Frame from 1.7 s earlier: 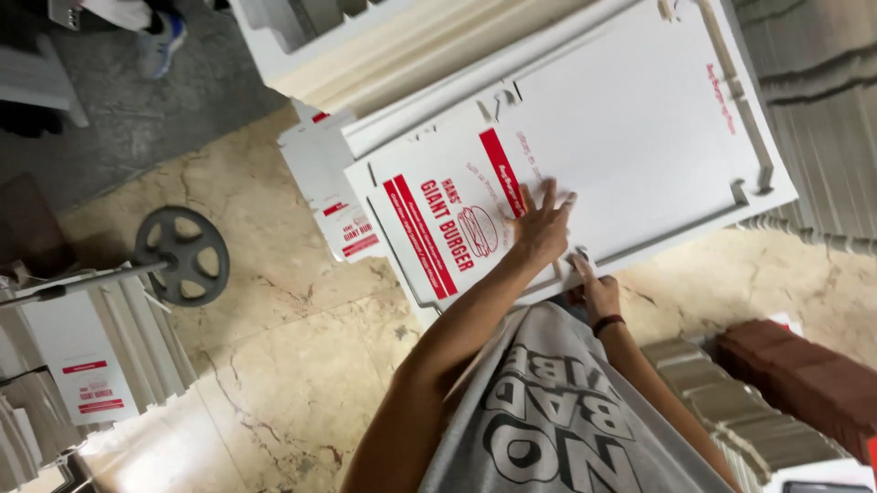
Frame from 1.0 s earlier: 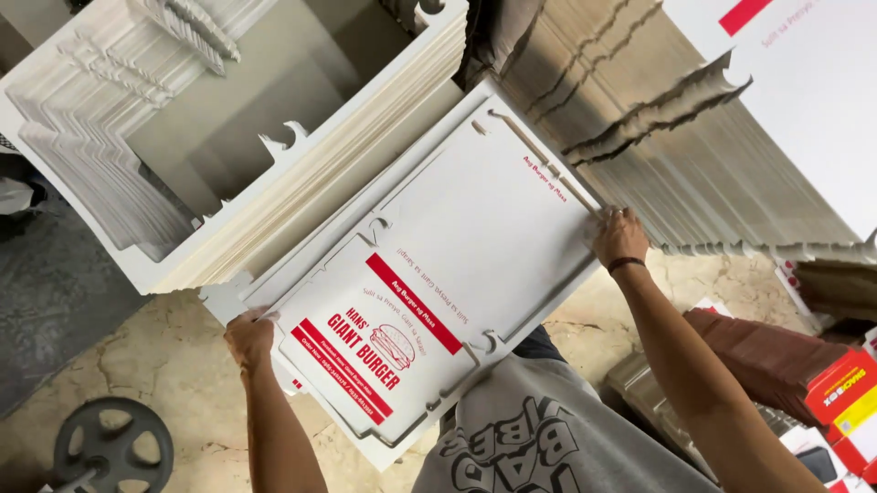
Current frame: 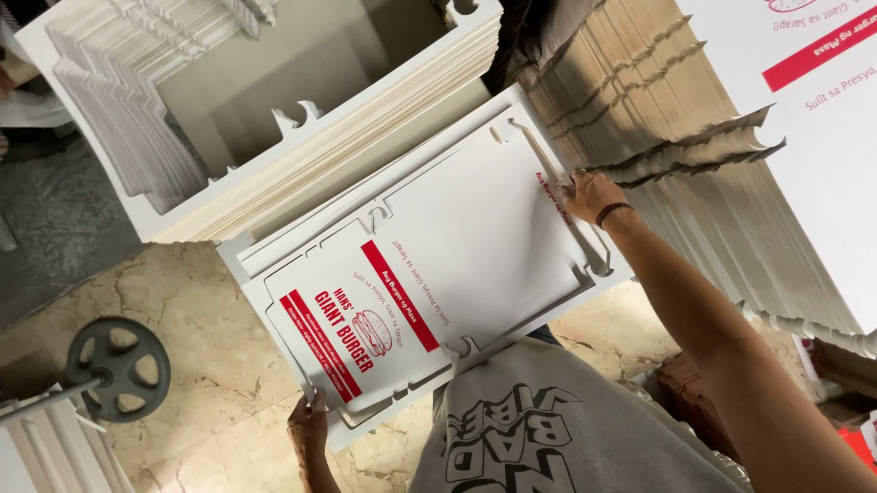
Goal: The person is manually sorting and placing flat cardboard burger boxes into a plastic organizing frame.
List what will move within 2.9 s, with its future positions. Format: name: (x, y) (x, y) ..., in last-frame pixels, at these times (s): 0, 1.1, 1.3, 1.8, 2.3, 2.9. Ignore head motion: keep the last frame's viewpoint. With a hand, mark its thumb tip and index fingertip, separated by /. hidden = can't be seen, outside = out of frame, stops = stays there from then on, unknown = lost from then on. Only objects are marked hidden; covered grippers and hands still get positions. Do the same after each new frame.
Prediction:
white cardboard trim frame: (463, 357) (391, 373) (400, 388) (258, 162) (304, 129) (312, 132)
left hand: (319, 389)/(323, 392) (114, 426)/(109, 411) (124, 450)/(115, 430) outside (136, 175)/(141, 204) (203, 239)/(193, 209)
right hand: (561, 189)/(575, 186) (576, 88)/(600, 105) (602, 92)/(620, 109) outside outside (460, 77)/(456, 55)

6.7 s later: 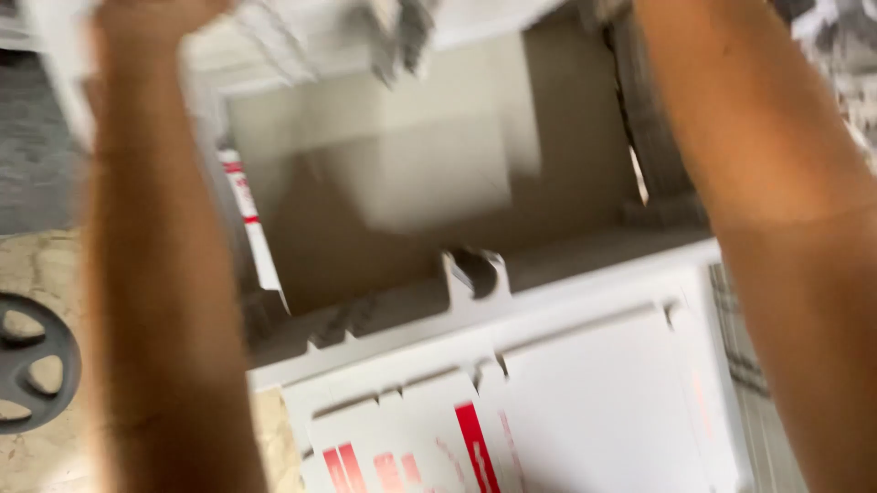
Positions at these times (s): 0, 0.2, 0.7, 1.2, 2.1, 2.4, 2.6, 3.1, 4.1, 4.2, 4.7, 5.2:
flat die-cut burger box blanks: (528, 431) (528, 431) (536, 448) outside outside outside outside outside outside stops
burger box sheets with trim border: hidden hidden hidden (470, 312) (470, 312) (470, 312) (470, 312) (470, 312) (470, 312) (470, 312) (518, 365) (530, 366)
left hand: (288, 150)/(280, 124) (358, 457)/(351, 435) outside outside outside outside unknown

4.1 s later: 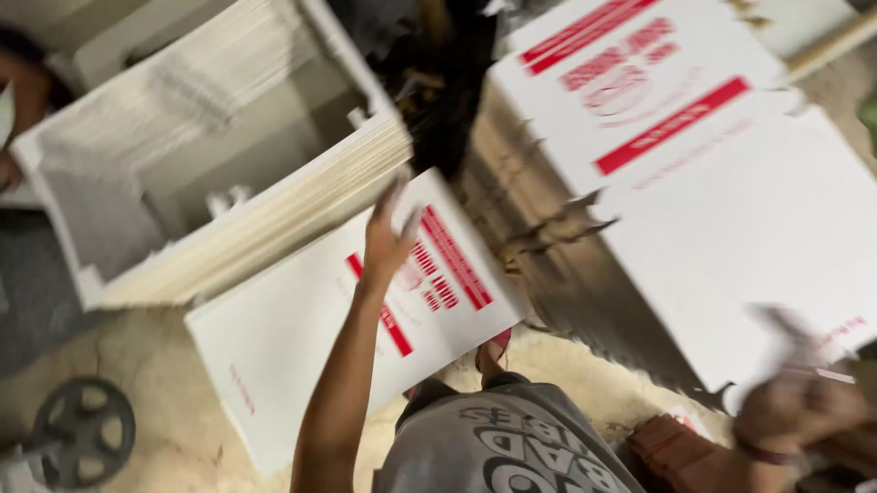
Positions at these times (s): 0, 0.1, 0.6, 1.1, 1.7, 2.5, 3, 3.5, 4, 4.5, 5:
left hand: (416, 207)/(400, 176) (356, 296)/(337, 273) (296, 472)/(244, 441) (279, 448)/(234, 429) (286, 419)/(252, 415) (237, 425)/(233, 415) (245, 416)/(229, 410) (251, 416)/(253, 409) (257, 410)/(249, 405) (250, 416)/(249, 408) (244, 406)/(243, 396)
right hand: (793, 332)/(763, 327) (603, 323)/(594, 307) (541, 296)/(551, 282) (536, 297)/(554, 290) (551, 291)/(565, 288) (538, 306)/(545, 295) (536, 301)/(544, 289) (544, 302)/(545, 290) (547, 305)/(554, 294) (537, 304)/(554, 297) (540, 303)/(554, 293)

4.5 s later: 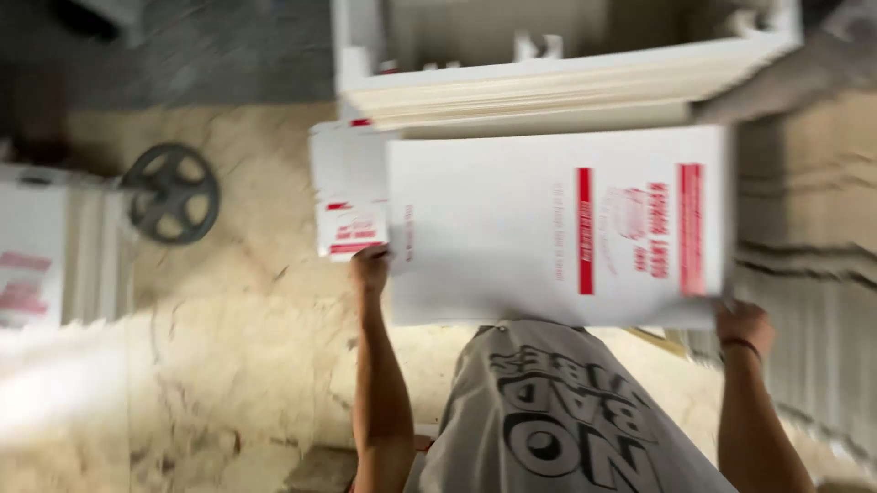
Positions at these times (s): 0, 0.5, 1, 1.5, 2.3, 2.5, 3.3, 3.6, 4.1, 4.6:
burger box sheets with trim border: (555, 230) (558, 226) (540, 226) (538, 226) (550, 230) (552, 227) (555, 245) (538, 260) (528, 257) (542, 240)
left hand: (390, 254)/(389, 246) (394, 243)/(390, 234) (390, 255)/(388, 250) (392, 258)/(389, 251) (391, 263)/(389, 251) (398, 265)/(382, 247) (385, 307)/(382, 282) (371, 320)/(368, 295) (375, 333)/(370, 301) (427, 313)/(393, 280)
right hand: (711, 300)/(727, 301) (718, 300)/(732, 298) (711, 297)/(721, 296) (711, 295)/(720, 293) (743, 283)/(732, 277) (745, 275)/(726, 272) (697, 337)/(694, 324) (691, 354)/(684, 345) (687, 343)/(683, 339) (683, 331)/(674, 321)

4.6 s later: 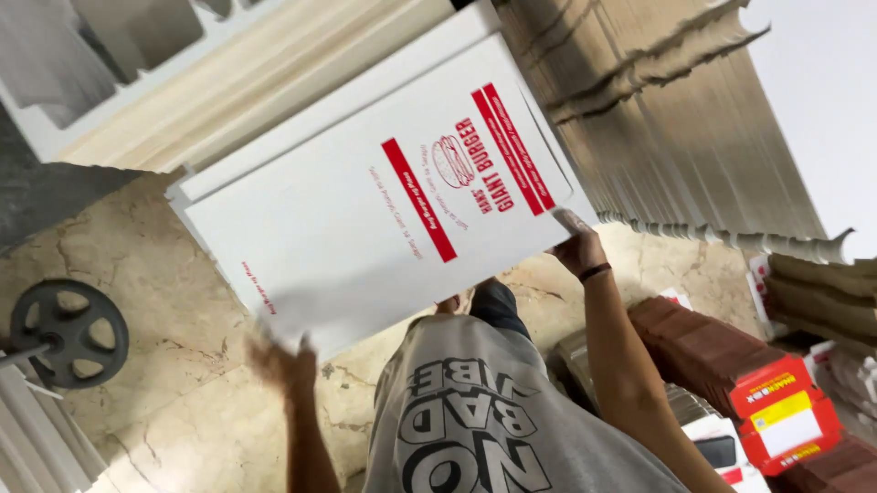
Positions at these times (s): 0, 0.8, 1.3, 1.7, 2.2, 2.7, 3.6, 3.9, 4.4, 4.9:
burger box sheets with trim border: (391, 205) (404, 212) (394, 210) (388, 218) (388, 211) (397, 212) (400, 212) (408, 202) stops
left hand: (318, 333)/(267, 321) (530, 210)/(497, 153) (456, 110)/(435, 73) (471, 164)/(475, 100) (486, 171)/(489, 114) (486, 168)/(495, 114) (404, 302)/(435, 276) (421, 282)/(466, 265) (452, 267)/(474, 248) (417, 263)/(456, 237)
right hand: (563, 218)/(554, 212) (560, 215)/(564, 247) (554, 150)/(573, 180) (518, 117)/(547, 130) (506, 50)/(517, 60) (485, 85)/(490, 72) (488, 285)/(480, 285) (461, 276)/(466, 288) (471, 272)/(479, 272) (466, 267)/(481, 269)

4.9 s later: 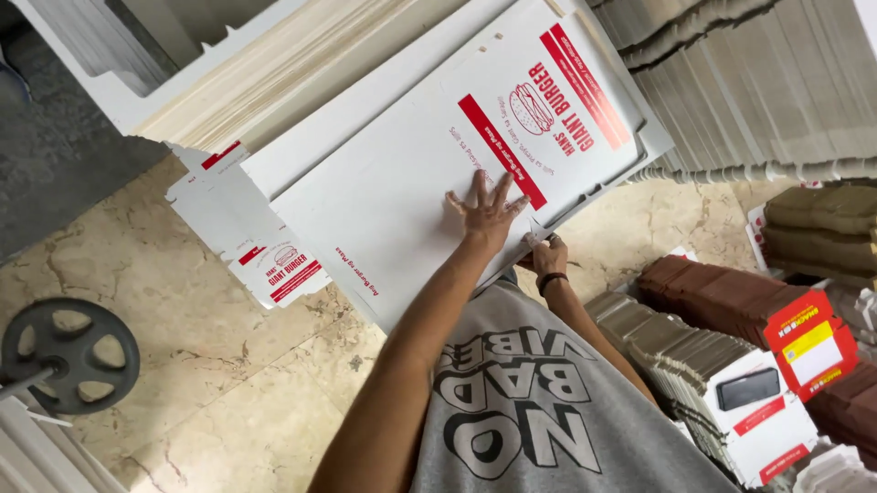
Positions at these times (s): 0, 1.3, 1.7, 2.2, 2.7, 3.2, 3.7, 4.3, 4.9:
burger box sheets with trim border: (469, 167) (462, 163) (482, 168) (489, 165) (482, 172) (478, 181) (471, 172) (488, 179) (382, 237)
left hand: (489, 232)/(526, 202) (513, 217)/(529, 179) (522, 237)/(536, 183) (536, 240)/(534, 176) (432, 311)/(451, 262) (402, 309)/(436, 268) (423, 268)/(430, 242) (480, 90)/(448, 89) (307, 290)/(302, 271)
right hand: (527, 234)/(538, 236) (520, 236)/(520, 238) (525, 228)/(527, 250) (530, 234)/(534, 254) (484, 298)/(481, 298) (426, 339)/(429, 344) (433, 337)/(430, 336) (480, 298)/(501, 319) (501, 295)/(495, 283)

